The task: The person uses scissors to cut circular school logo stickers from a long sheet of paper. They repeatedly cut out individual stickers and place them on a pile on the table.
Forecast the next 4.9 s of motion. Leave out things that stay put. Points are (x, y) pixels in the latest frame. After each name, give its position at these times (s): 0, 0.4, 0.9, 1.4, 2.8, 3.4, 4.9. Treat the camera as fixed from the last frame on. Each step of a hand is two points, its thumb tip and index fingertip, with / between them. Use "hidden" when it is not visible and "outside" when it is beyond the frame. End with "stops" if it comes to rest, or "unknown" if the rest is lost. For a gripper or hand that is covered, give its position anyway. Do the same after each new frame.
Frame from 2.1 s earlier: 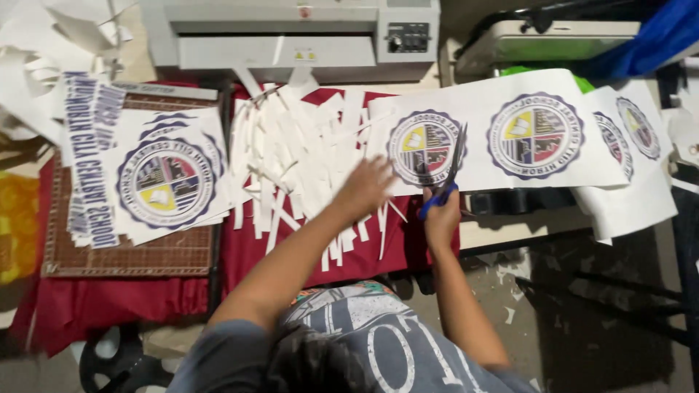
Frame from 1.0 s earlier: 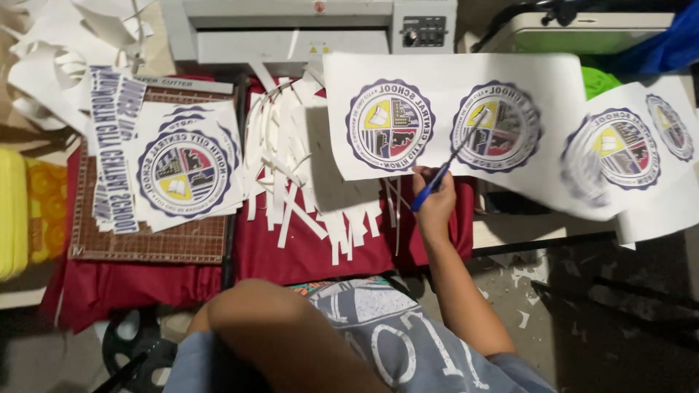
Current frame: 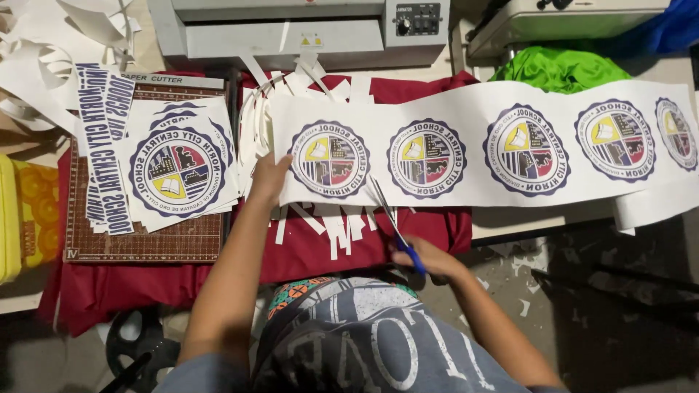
blue-handled scissors: (398, 235) (404, 246) (381, 221) (385, 212) (390, 169) (416, 132) (405, 133)
long paper sheet printed with logos: (486, 147) (487, 142) (482, 135) (487, 140) (500, 152) (544, 154) (544, 154)
square school logo cutout: hidden hidden hidden hidden (332, 168) (334, 159) (310, 140)
left hand: (290, 156)/(291, 154) (288, 139)/(294, 137) (280, 141)/(285, 141) (283, 150)/(287, 149) (287, 162)/(292, 162) (273, 156)/(284, 158) (344, 261)/(347, 237)
right hand: (394, 259)/(392, 251) (427, 254)/(397, 270) (382, 235)/(379, 251) (381, 216)/(374, 233) (389, 173)/(371, 189) (392, 145)/(394, 144) (381, 154)/(387, 147)

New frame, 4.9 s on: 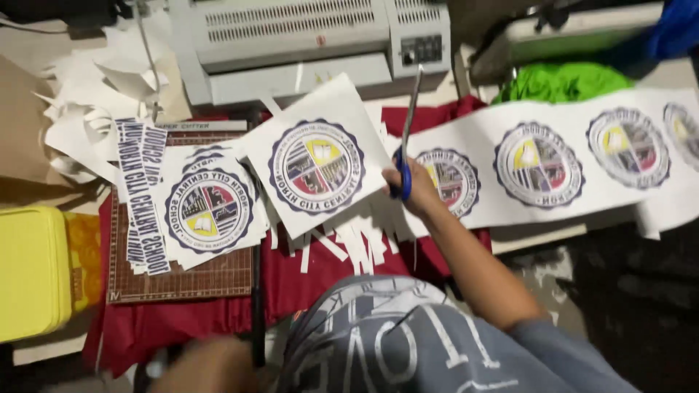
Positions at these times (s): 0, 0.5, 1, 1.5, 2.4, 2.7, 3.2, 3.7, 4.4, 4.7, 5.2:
blue-handled scissors: (404, 151) (406, 162) (374, 218) (375, 212) (373, 201) (379, 198) (384, 190) (387, 166) (368, 226) (358, 222) (354, 212)
square school logo cutout: (317, 166) (319, 160) (298, 147) (293, 144) (309, 157) (318, 164) (327, 173) (306, 203) (257, 142) (241, 139) (257, 146)
left hand: (360, 275)/(360, 253) (339, 191)/(347, 193) (326, 179)/(336, 180) (322, 174)/(332, 173) (326, 194)/(332, 194) (334, 202)/(341, 202) (337, 214)/(344, 215) (282, 212)/(287, 204) (229, 161)/(234, 158) (215, 165)/(221, 161) (228, 172)/(233, 166)
right hand: (384, 172)/(389, 166) (383, 189)/(388, 186) (384, 246)/(365, 240) (379, 235)/(373, 241) (377, 217)/(365, 228) (374, 208)/(367, 227) (379, 195)/(367, 214) (370, 194)/(372, 188) (378, 253)/(363, 241) (372, 248)/(356, 243) (369, 239)/(350, 234)

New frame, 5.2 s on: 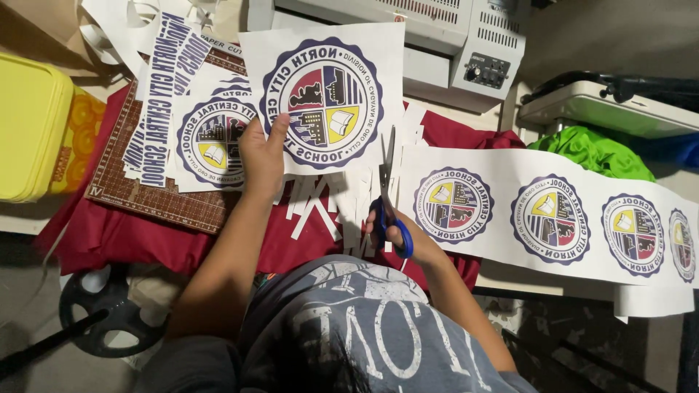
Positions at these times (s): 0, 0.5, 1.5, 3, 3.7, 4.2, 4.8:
blue-handled scissors: (386, 202) (385, 203) (406, 204) (435, 150) (401, 201) (397, 202) (394, 200)
square school logo cutout: (321, 103) (327, 106) (354, 144) (355, 169) (335, 101) (328, 95) (334, 106)
left hand: (284, 116)/(288, 112) (289, 119)/(295, 119) (315, 142)/(318, 148) (321, 136)/(331, 131) (294, 116)/(298, 122) (280, 110)/(284, 115) (286, 115)/(291, 119)
right hand: (396, 232)/(369, 221) (385, 228)/(374, 230) (405, 218)/(382, 222) (410, 170)/(418, 165) (403, 224)/(386, 214) (411, 237)/(378, 222) (395, 225)/(381, 225)

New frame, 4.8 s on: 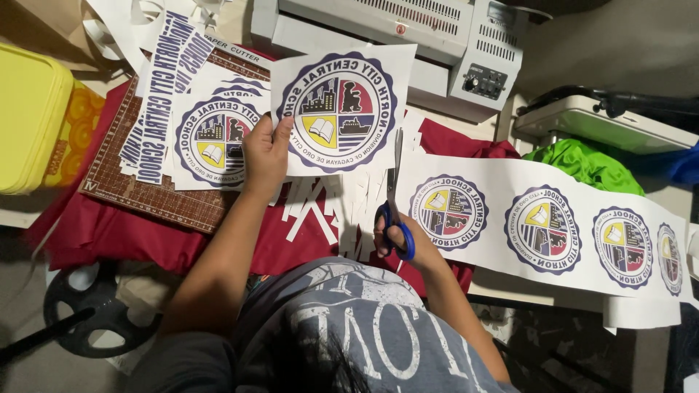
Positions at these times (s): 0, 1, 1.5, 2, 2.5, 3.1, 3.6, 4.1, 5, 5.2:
blue-handled scissors: (392, 205) (407, 208) (414, 202) (414, 188) (384, 189) (429, 227) (495, 255) (507, 250) (416, 219) (419, 235)
long paper sheet printed with logos: (552, 228) (552, 228) (552, 228) (552, 228) (552, 228) (552, 228) (566, 230) (560, 214) (500, 193) (495, 194)
square school logo cutout: (336, 111) (357, 152) (361, 164) (358, 165) (253, 140) (236, 145) stops
left hand: (289, 119)/(293, 123) (315, 148)/(315, 156) (321, 156)/(322, 163) (317, 156)/(311, 166) (215, 140)/(214, 136) (325, 173)/(327, 156) (404, 219)/(403, 206) (398, 196)/(389, 191) (305, 139)/(280, 124) (321, 180)/(293, 148)
right hand: (394, 230)/(379, 230) (406, 214)/(386, 227) (416, 209)/(391, 230) (394, 202)/(390, 200) (368, 207)/(371, 207) (413, 239)/(421, 239) (469, 260)/(487, 257) (477, 243)/(480, 241) (392, 231)/(396, 229) (398, 250)/(403, 251)

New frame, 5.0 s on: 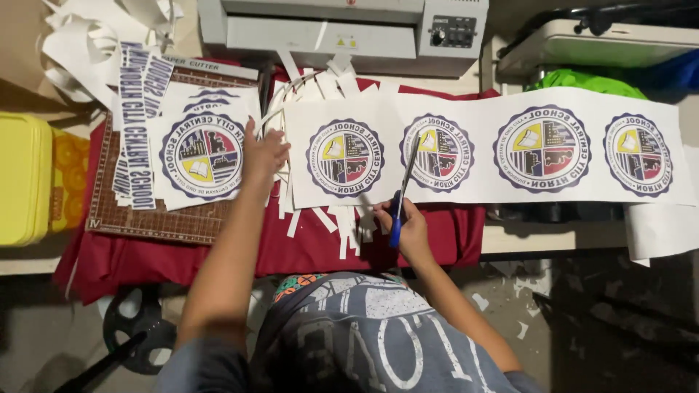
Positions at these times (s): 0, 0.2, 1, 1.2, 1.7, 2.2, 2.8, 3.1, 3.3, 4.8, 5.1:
blue-handled scissors: (402, 194) (411, 209) (399, 235) (399, 230) (398, 223) (394, 213) (402, 198) (402, 182) (404, 179) (433, 153) (426, 164)
long paper sheet printed with logos: (486, 150) (485, 150) (482, 146) (483, 140) (481, 137) (479, 141) (479, 147) (475, 146) (524, 156) stops
square school logo cutout: hidden hidden hidden hidden hidden hidden hidden hidden (346, 158) (334, 146) (329, 143)
left hand: (276, 134)/(251, 124) (300, 173)/(263, 147) (305, 163)/(307, 163) (302, 161)/(302, 167) (302, 160)/(303, 167) (299, 163)/(301, 167) (300, 170)/(303, 171) (299, 173)/(303, 174) (296, 176)/(299, 175) (225, 131)/(268, 130) (283, 148)/(292, 151)
right hand: (379, 211)/(384, 208) (392, 229)/(399, 228) (410, 245)/(390, 260) (408, 237)/(390, 255) (403, 232)/(386, 244) (396, 220)/(381, 230) (406, 200)/(383, 217) (398, 189)/(385, 206) (404, 184)/(385, 202) (406, 162)/(411, 151) (397, 180)/(405, 176)

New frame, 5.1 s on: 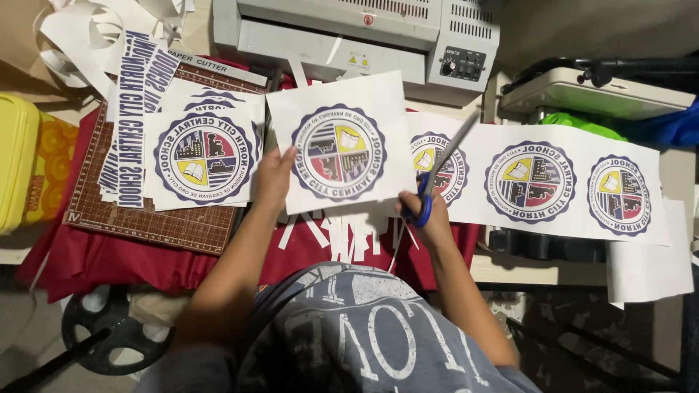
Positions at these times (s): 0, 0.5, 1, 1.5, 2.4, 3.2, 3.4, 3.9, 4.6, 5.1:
blue-handled scissors: (430, 180) (395, 230) (389, 222) (393, 215) (400, 215) (407, 201) (407, 199) (426, 180) (434, 186) (396, 225)
square school logo cutout: (339, 151) (319, 120) (331, 129) (340, 147) (348, 162) (350, 182) (351, 183) (339, 208) (348, 162) (303, 115)
left hand: (293, 151)/(301, 155) (265, 117)/(271, 124) (278, 125)/(281, 135) (291, 137)/(283, 157) (300, 146)/(307, 142) (307, 160)/(314, 161) (308, 163)/(314, 165) (307, 171)/(313, 173) (317, 172)/(322, 168) (263, 132)/(264, 131)
right hand: (402, 193)/(409, 190) (403, 258)/(383, 249) (392, 243)/(380, 247) (396, 235)/(382, 240) (385, 221)/(378, 226) (406, 210)/(387, 226) (403, 205)/(383, 220) (405, 196)/(402, 198) (407, 193)/(404, 193) (396, 259)/(385, 240)

